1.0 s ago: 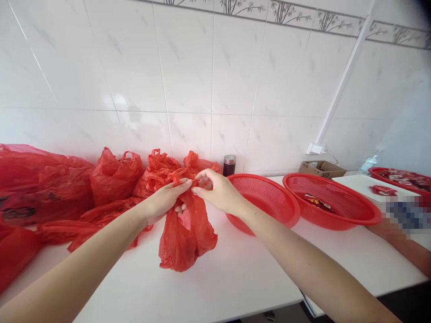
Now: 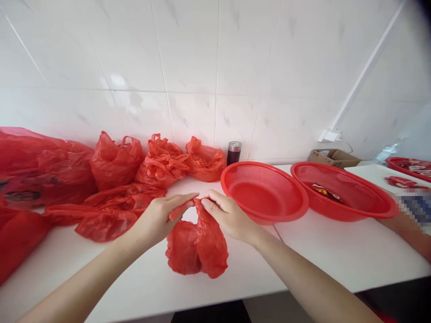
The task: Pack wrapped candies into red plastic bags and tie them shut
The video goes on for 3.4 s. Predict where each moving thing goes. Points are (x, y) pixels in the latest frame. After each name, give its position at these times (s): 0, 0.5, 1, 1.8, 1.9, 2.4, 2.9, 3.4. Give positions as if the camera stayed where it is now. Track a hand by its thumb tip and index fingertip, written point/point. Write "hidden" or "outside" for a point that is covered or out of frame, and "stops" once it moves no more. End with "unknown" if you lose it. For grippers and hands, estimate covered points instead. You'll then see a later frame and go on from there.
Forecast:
red plastic bag: (197, 244) (195, 258) (199, 259) (193, 257) (193, 257) (207, 257) (114, 261) (110, 234)
left hand: (186, 207)/(196, 201) (162, 245)/(167, 249) (171, 243)/(171, 251) (146, 255)/(148, 262) (143, 253)/(145, 264) (199, 248)/(200, 241) (115, 243)/(119, 238) (107, 215)/(117, 206)
right hand: (204, 203)/(207, 214) (224, 228)/(224, 234) (214, 233)/(218, 238) (220, 232)/(224, 240) (220, 231)/(224, 240) (227, 226)/(230, 237) (223, 228)/(225, 231) (222, 229)/(225, 232)

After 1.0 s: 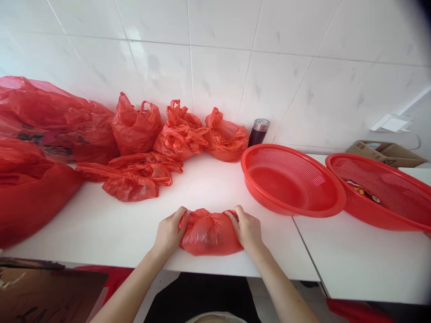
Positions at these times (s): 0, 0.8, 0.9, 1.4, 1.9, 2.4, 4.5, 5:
red plastic bag: (210, 232) (204, 229) (205, 229) (218, 232) (135, 220) (129, 194) stops
red plastic colander basket: (384, 192) (384, 192) (384, 192) (384, 192) (384, 192) (384, 192) (397, 188) (404, 169)
yellow and red wrapped candy: (362, 191) (362, 191) (362, 191) (362, 191) hidden hidden (370, 184) (348, 150)
left hand: (186, 214)/(185, 222) (162, 220)/(164, 226) (160, 219)/(161, 227) (213, 224)/(214, 218) (134, 206)/(138, 201) (127, 179)/(135, 172) unknown
right hand: (228, 213)/(231, 218) (235, 213)/(236, 221) (235, 212)/(237, 221) (243, 209)/(245, 220) (239, 210)/(240, 212) (238, 211)/(239, 213) (405, 202)/(419, 210) outside

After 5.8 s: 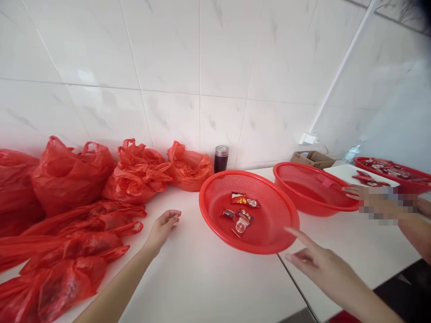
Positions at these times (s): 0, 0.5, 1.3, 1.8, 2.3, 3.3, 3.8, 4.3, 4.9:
red plastic bag: hidden hidden (188, 153) (190, 133) (202, 162) outside outside outside outside
left hand: (179, 215)/(181, 215) (191, 184)/(196, 176) (190, 182)/(192, 179) (187, 160)/(185, 157) (179, 156)/(192, 163) outside outside outside outside/(127, 280)
right hand: (289, 250)/(288, 229) (196, 166)/(195, 170) (199, 145)/(200, 146) (206, 139)/(206, 142) (224, 167)/(223, 168) outside outside outside (233, 237)/(221, 220)

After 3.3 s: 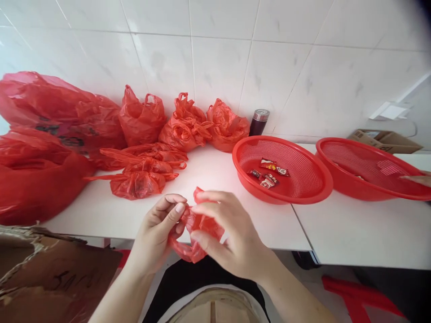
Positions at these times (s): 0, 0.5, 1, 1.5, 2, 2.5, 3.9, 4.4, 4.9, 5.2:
red plastic bag: (197, 231) (201, 208) (187, 215) (220, 216) (223, 205) (228, 196) (225, 208) (221, 202) (215, 213) (206, 207)
handful of red and white wrapped candies: (265, 179) (265, 179) (265, 179) (265, 179) (261, 179) (234, 180) (229, 203) (226, 201) (226, 217) (223, 199)
yellow and red wrapped candy: (273, 167) (273, 167) (273, 167) (273, 167) (273, 167) (273, 167) (265, 165) (255, 165) (214, 214) (211, 208)
left hand: (184, 205)/(182, 205) (163, 196)/(160, 192) (135, 196)/(129, 185) (195, 204)/(185, 178) (202, 177)/(192, 164) (210, 178)/(200, 161) (200, 190)/(192, 173) (201, 191)/(194, 167) (186, 205)/(183, 186) (156, 186)/(157, 188)
right hand: (198, 234)/(194, 214) (252, 225)/(247, 225) (228, 237)/(213, 217) (260, 177)/(251, 164) (264, 185)/(254, 179) (234, 183)/(230, 174) (267, 170)/(266, 162) (254, 172)/(246, 161) (242, 223)/(234, 222) (251, 206)/(246, 209)

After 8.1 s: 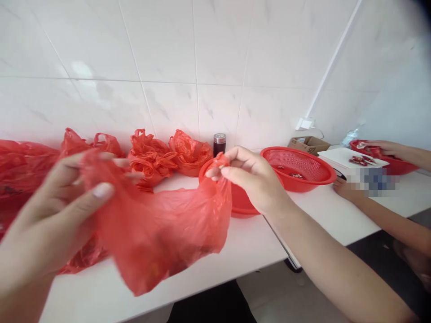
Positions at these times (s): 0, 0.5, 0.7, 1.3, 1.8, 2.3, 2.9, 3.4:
red plastic bag: (165, 229) (190, 241) (185, 230) (193, 242) (176, 253) (189, 242) (190, 246) (191, 241)
right hand: (223, 171)/(224, 170) (194, 185)/(182, 179) (204, 190)/(202, 190) (191, 200)/(180, 194) (223, 219)/(224, 229) (208, 223)/(205, 224) (212, 223)/(214, 226) (217, 221)/(218, 226)

